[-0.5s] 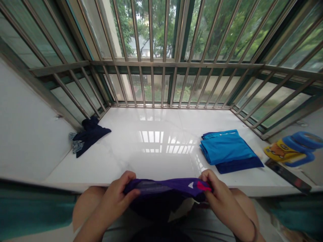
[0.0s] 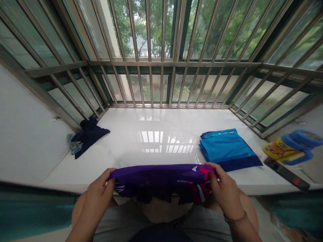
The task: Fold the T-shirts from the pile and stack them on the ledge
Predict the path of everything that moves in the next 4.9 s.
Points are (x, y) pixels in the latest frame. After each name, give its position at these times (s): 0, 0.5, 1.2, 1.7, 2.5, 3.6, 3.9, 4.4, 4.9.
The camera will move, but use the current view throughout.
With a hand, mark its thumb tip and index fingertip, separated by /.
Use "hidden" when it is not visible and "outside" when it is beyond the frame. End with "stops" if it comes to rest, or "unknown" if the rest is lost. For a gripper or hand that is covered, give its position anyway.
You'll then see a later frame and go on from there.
purple T-shirt with a pink patterned sleeve: (161, 182) (160, 167) (153, 151) (154, 153) (151, 158) stops
right hand: (212, 171)/(206, 165) (230, 129)/(228, 124) (174, 171)/(173, 157) (188, 186)/(174, 176) (160, 158)/(159, 148) (159, 155)/(160, 145) (160, 153)/(161, 145) (194, 132)/(194, 134) (193, 131)/(198, 135)

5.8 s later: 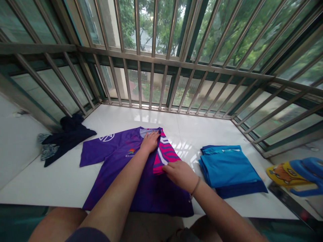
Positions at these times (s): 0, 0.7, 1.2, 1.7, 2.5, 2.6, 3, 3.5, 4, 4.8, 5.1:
purple T-shirt with a pink patterned sleeve: (142, 169) (143, 170) (143, 169) (144, 169) (143, 171) (143, 171) (141, 172) (144, 178) (143, 177) (142, 174) (140, 174)
left hand: (158, 138)/(161, 135) (154, 135)/(157, 130) (160, 139)/(159, 133) (162, 139)/(159, 132) (159, 135)/(156, 129) (151, 134)/(149, 128) (93, 150)/(84, 152) (120, 167)/(122, 162) (112, 162)/(115, 156) (104, 158)/(111, 155) (104, 157)/(110, 155)
right hand: (167, 171)/(164, 170) (182, 166)/(176, 160) (188, 161)/(186, 161) (181, 158)/(181, 155) (163, 160)/(166, 148) (163, 159)/(166, 148) (163, 159)/(166, 148) (163, 159)/(166, 148) (143, 173)/(143, 161) (129, 152)/(130, 152) (142, 132)/(144, 129)

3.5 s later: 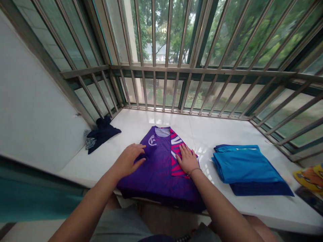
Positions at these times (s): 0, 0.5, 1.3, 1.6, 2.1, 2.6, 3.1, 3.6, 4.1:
left hand: (142, 156)/(143, 153) (134, 154)/(136, 149) (128, 151)/(133, 149) (128, 150)/(132, 149) (126, 151)/(130, 152) (129, 148)/(130, 152) (128, 147)/(129, 151) (128, 148)/(129, 151) (127, 145)/(128, 148)
right hand: (177, 155)/(179, 146) (160, 164)/(159, 154) (148, 146)/(148, 147) (157, 131)/(159, 128) (156, 126)/(156, 124) (135, 148)/(141, 146) (125, 174)/(124, 175) (145, 171)/(144, 172) (153, 164)/(154, 165)

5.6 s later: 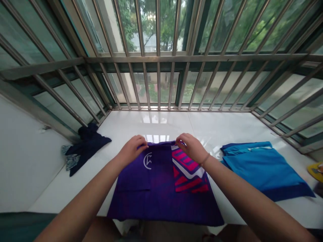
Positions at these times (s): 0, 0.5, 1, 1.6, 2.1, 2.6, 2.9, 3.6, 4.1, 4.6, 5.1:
purple T-shirt with a pink patterned sleeve: (163, 183) (162, 188) (162, 190) (163, 189) (163, 189) (163, 189) (164, 188) (166, 174) (166, 182) stops
left hand: (148, 145)/(147, 147) (142, 191)/(144, 192) (144, 180)/(148, 174) (145, 162)/(140, 152) (144, 159)/(145, 150) (141, 166)/(145, 156) (139, 159)/(138, 157) (141, 129)/(140, 129) (133, 188)/(135, 189) (118, 184)/(117, 178) (119, 185)/(117, 180)
right hand: (177, 143)/(176, 143) (180, 191)/(178, 192) (178, 182)/(174, 175) (181, 167)/(186, 156) (181, 161)/(181, 153) (181, 166)/(178, 158) (185, 156)/(184, 153) (189, 128)/(188, 129) (201, 187)/(195, 187) (208, 184)/(204, 181) (209, 194)/(205, 191)

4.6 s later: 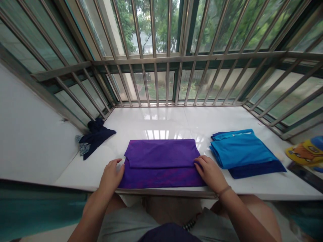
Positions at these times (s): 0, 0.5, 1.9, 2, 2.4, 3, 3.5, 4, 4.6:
left hand: (123, 164)/(122, 161) (124, 166)/(122, 163) (124, 158)/(125, 155) (125, 158)/(125, 155) (125, 158)/(126, 155) (124, 159)/(125, 155) (122, 158)/(126, 156) (126, 157)/(126, 156) (127, 157)/(129, 155)
right hand: (196, 163)/(193, 162) (197, 171)/(195, 170) (196, 162)/(196, 156) (196, 162)/(196, 155) (165, 166)/(164, 160) (133, 165)/(134, 164) (131, 167)/(131, 164) (130, 167)/(132, 166) (149, 175)/(151, 160)

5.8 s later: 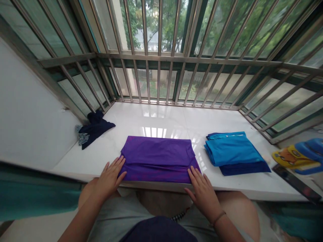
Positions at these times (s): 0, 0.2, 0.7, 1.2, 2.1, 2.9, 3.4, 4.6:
purple T-shirt with a pink patterned sleeve: (159, 159) (159, 159) (159, 160) (159, 153) (163, 152) (148, 154) (151, 149) (148, 153)
left hand: (123, 172)/(125, 160) (126, 176)/(128, 163) (117, 176)/(121, 174) (127, 150)/(125, 150) (128, 152)/(127, 149) (126, 156)/(129, 152) (131, 155)/(127, 155) (126, 155)/(128, 154)
right hand: (187, 185)/(187, 169) (194, 185)/(188, 172) (201, 181)/(197, 181) (195, 154)/(197, 155) (194, 141)/(197, 143) (127, 162)/(124, 161) (164, 133)/(167, 133) (129, 162)/(128, 162)

